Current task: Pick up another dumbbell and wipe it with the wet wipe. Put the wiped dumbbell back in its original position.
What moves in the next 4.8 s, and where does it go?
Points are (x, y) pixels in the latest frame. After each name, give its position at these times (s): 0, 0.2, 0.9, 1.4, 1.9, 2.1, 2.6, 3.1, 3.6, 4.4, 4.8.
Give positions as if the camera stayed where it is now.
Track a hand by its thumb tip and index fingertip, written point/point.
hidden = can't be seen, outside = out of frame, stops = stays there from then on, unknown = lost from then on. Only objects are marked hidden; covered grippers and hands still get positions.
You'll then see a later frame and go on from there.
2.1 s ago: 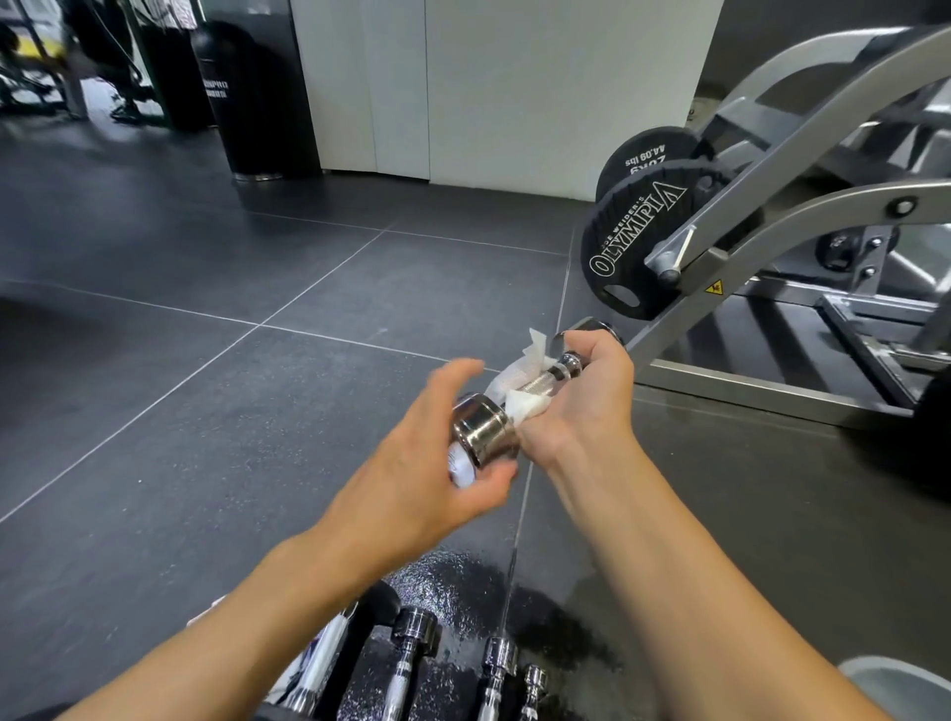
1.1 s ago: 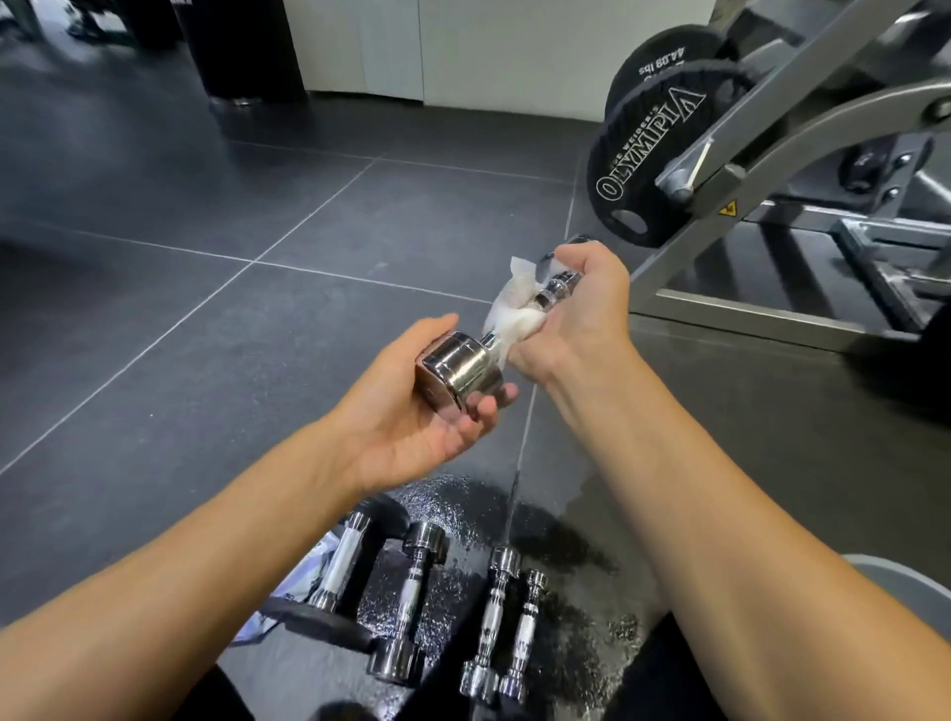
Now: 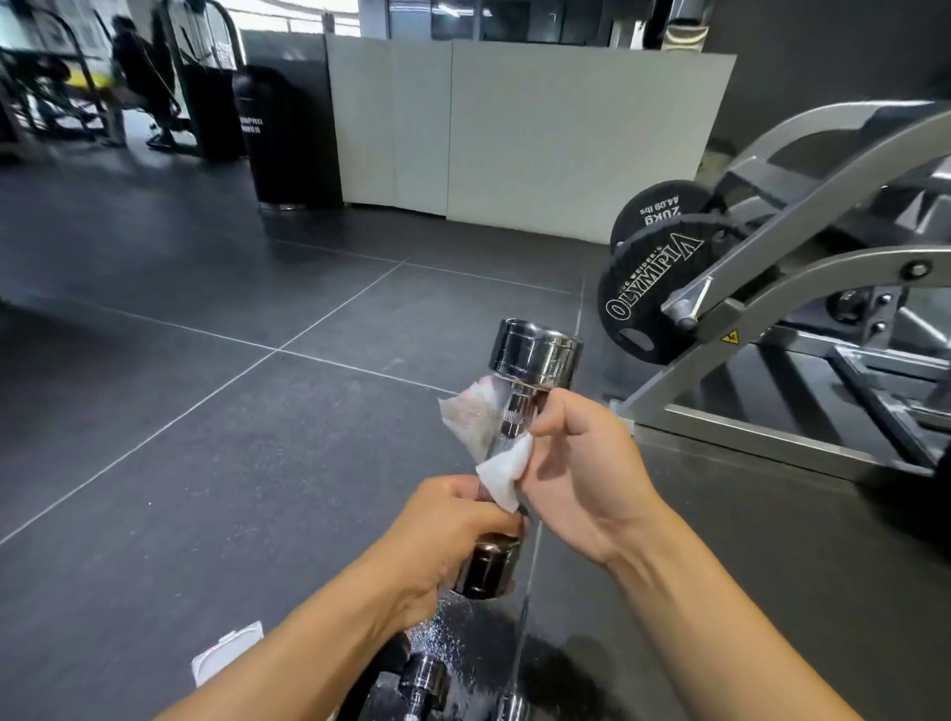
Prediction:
chrome dumbbell: (510, 458) (489, 451) (497, 429) (482, 433) (465, 387) (486, 384) (444, 509) (434, 545) outside outside outside
medium chrome dumbbell: (510, 709) (510, 709) (510, 709) (510, 709) (510, 709) (510, 709) (510, 709) (510, 709) (510, 709) (510, 709) outside
white wet wipe: (487, 439) (483, 430) (516, 394) (547, 449) (494, 409) (512, 403) (484, 490) (531, 535) (595, 620) (608, 619) (616, 595)
left hand: (531, 536)/(528, 524) (540, 511)/(535, 503) (523, 502)/(509, 488) (541, 513)/(572, 497) (407, 368)/(476, 343) (492, 392)/(528, 380) (490, 393)/(529, 444) (482, 433)/(467, 480) (459, 712)/(472, 711) outside outside
right hand: (520, 438)/(503, 397) (515, 464)/(470, 410) (500, 345)/(514, 375) (492, 367)/(547, 426) (418, 424)/(449, 444) (459, 423)/(482, 459) (447, 523)/(468, 517) (518, 566)/(515, 567) (603, 646)/(631, 663) (603, 642)/(648, 651) (603, 614)/(651, 630)

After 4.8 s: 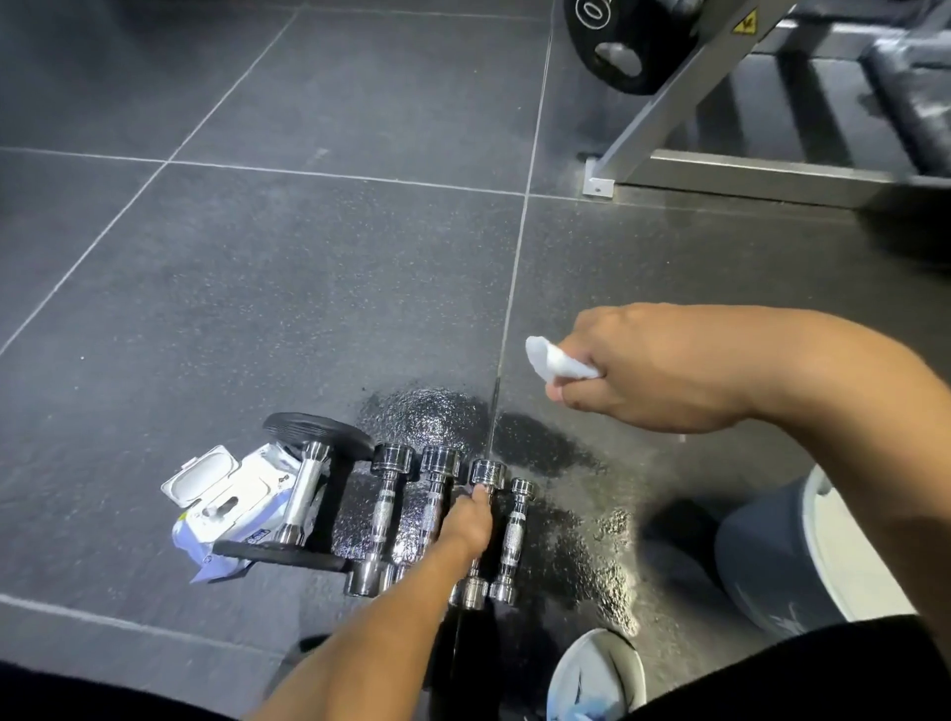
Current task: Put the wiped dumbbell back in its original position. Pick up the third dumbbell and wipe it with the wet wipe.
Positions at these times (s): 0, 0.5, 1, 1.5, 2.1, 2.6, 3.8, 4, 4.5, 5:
medium chrome dumbbell: (478, 532) (476, 510) (436, 459) (377, 472) (194, 340) (146, 339) (269, 451) (264, 463) (261, 481) (256, 475)
white wet wipe: (556, 361) (597, 292) (467, 166) (398, 167) (332, 465) (481, 400) (518, 289) (543, 349) (520, 374) (556, 357)
left hand: (478, 487)/(480, 508) (461, 490)/(489, 495) (448, 362)/(496, 374) (389, 304)/(482, 372) (290, 225)/(365, 281) (293, 212)/(328, 267) (454, 368)/(431, 338) (461, 352)/(447, 343) (479, 355)/(443, 330) (418, 290)/(418, 345)
right hand: (540, 385)/(598, 392) (566, 305)/(616, 318) (423, 186)/(433, 200) (398, 203)/(385, 151) (388, 513)/(312, 426) (498, 360)/(457, 353) (586, 177)/(574, 205) (566, 195)/(564, 227) (525, 249)/(527, 269) (555, 162)/(562, 194)

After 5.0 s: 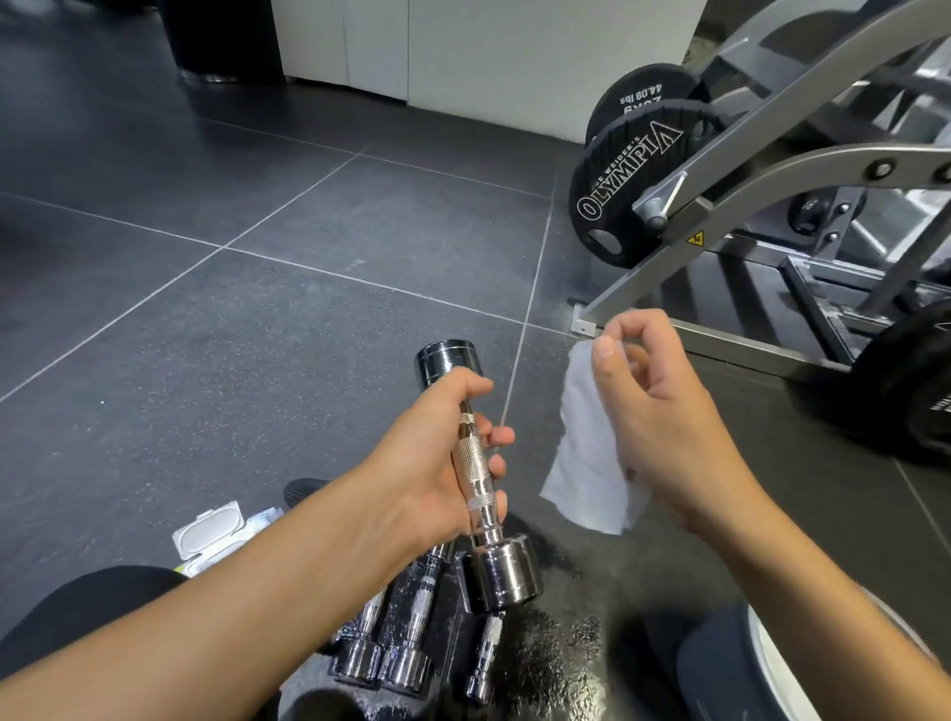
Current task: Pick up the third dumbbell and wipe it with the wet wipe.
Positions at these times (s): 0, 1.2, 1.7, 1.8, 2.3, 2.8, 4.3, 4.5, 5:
medium chrome dumbbell: (474, 470) (517, 485) (524, 496) (529, 488) (613, 387) (606, 312) (557, 237) (552, 242) (562, 252)
white wet wipe: (591, 443) (514, 485) (520, 487) (526, 478) (622, 381) (592, 312) (574, 234) (568, 241) (576, 250)
left hand: (504, 392)/(496, 426) (528, 369)/(558, 425) (539, 356)/(562, 452) (551, 350)/(565, 446) (595, 381)/(575, 438) (531, 417)/(544, 260) (513, 307)/(432, 178) (387, 174)/(455, 270) (495, 322)/(402, 168)
right hand: (601, 339)/(603, 354) (495, 439)/(490, 458) (493, 428)/(469, 440) (505, 419)/(484, 425) (602, 311)/(639, 373) (603, 238)/(630, 282) (600, 159)/(596, 230) (582, 172)/(591, 236) (589, 189)/(599, 249)

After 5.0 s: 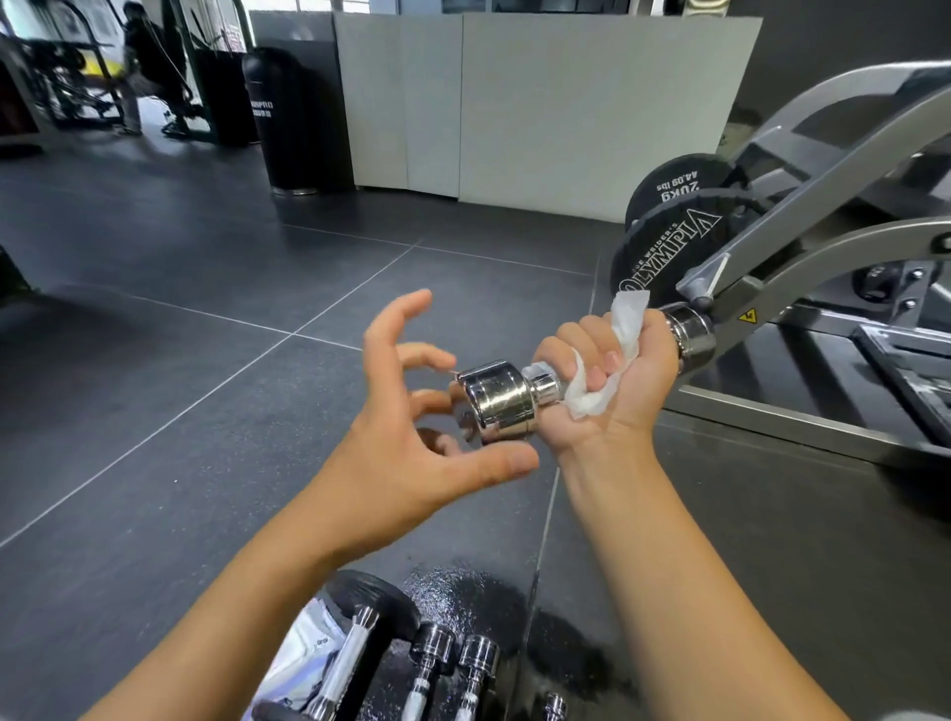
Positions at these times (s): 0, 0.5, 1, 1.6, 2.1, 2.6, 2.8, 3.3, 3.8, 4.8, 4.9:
medium chrome dumbbell: (590, 372) (590, 378) (583, 385) (568, 399) (553, 397) (549, 416) (557, 407) stops
white wet wipe: (606, 364) (607, 371) (596, 376) (564, 385) (563, 385) (556, 401) (548, 390) (553, 397) stops
left hand: (523, 448)/(439, 303) (531, 468)/(477, 316) (520, 464)/(516, 341) (488, 465)/(486, 333) (500, 433)/(456, 339) (474, 392)/(482, 428) (520, 497)/(505, 378) (512, 423)/(470, 377) (500, 416)/(497, 413) (518, 443)/(468, 403) (476, 397)/(503, 442)
right hand: (617, 306)/(629, 365) (619, 309)/(627, 369) (605, 319)/(613, 376) (574, 344)/(588, 376) (574, 328)/(581, 367) (553, 346)/(574, 388) (549, 342)/(574, 375) (547, 355)/(567, 380) (541, 365)/(553, 366) (539, 372)/(550, 371) (537, 375)/(550, 371)

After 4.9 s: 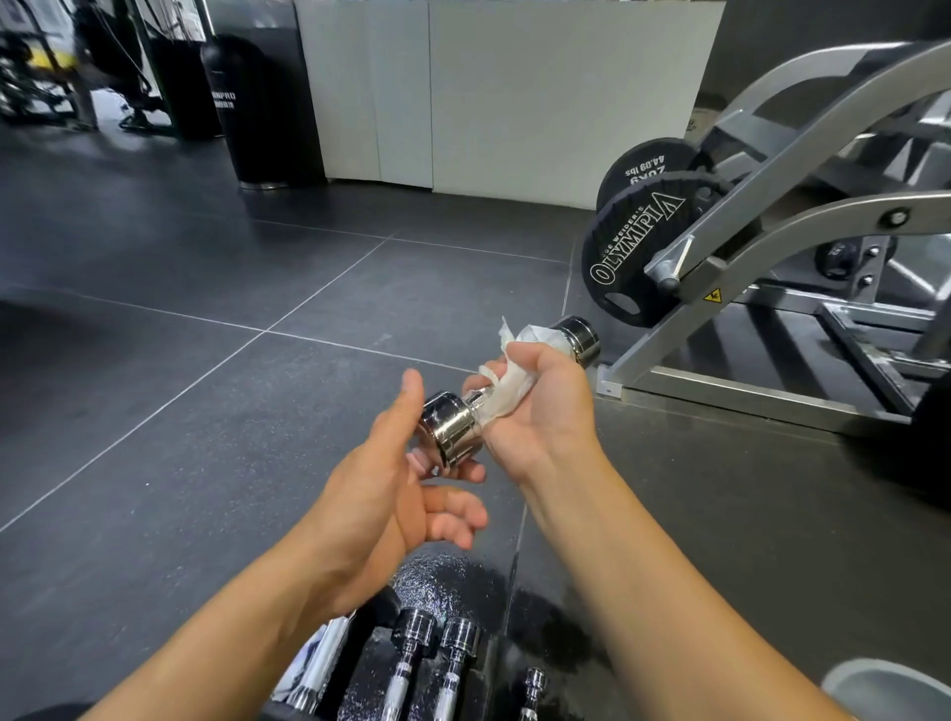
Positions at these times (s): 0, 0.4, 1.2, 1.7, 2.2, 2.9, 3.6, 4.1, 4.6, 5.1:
medium chrome dumbbell: (513, 387) (527, 381) (530, 386) (525, 395) (511, 432) (488, 587) (479, 706) (477, 709) stops
white wet wipe: (510, 378) (522, 376) (522, 375) (525, 382) (507, 415) (491, 556) (479, 699) (476, 705) (517, 695) outside
left hand: (427, 376)/(462, 422) (515, 485)/(437, 333) (463, 397)/(476, 440) (442, 388)/(470, 435) (427, 381)/(421, 382) (430, 529)/(408, 485) (463, 530)/(450, 506) (474, 538)/(461, 518) (485, 551)/(470, 527) (496, 562)/(479, 533)
right hand: (494, 355)/(506, 350) (509, 350)/(512, 357) (510, 357)/(522, 364) (515, 364)/(538, 360) (492, 396)/(493, 390) (487, 556)/(494, 532) (472, 676)/(478, 672) (464, 694)/(473, 692) (530, 680)/(528, 699) (572, 679)/(577, 706)

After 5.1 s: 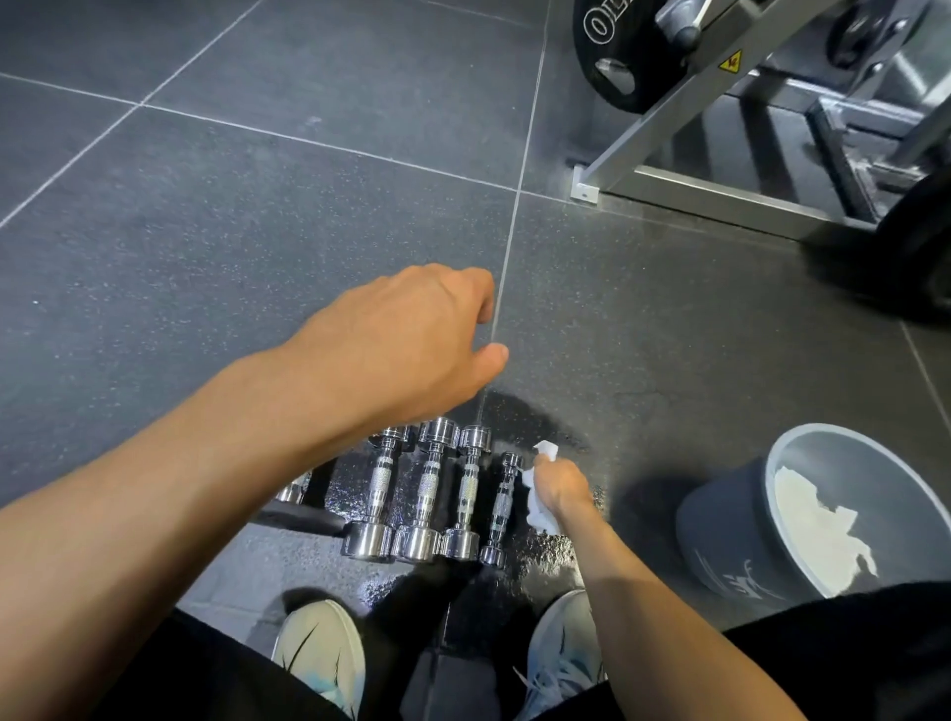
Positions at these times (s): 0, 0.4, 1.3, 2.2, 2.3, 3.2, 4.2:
small chrome dumbbell: (502, 508) (503, 510) (517, 422) (530, 243) (530, 214) (563, 186) (620, 248)
white wet wipe: (539, 494) (510, 479) (530, 418) (597, 248) (596, 244) (626, 290) (703, 185)
left hand: (510, 345)/(483, 318) (500, 354)/(476, 323) (503, 349)/(472, 323) (553, 311)/(586, 268) (543, 296)/(563, 249) (556, 279)/(565, 226) (617, 356)/(675, 288)
right hand: (547, 457)/(548, 477) (515, 495)/(513, 502) (517, 402)/(519, 425) (618, 208)/(565, 221) (642, 203)/(574, 202) (645, 225)/(613, 253) (821, 62)/(714, 98)

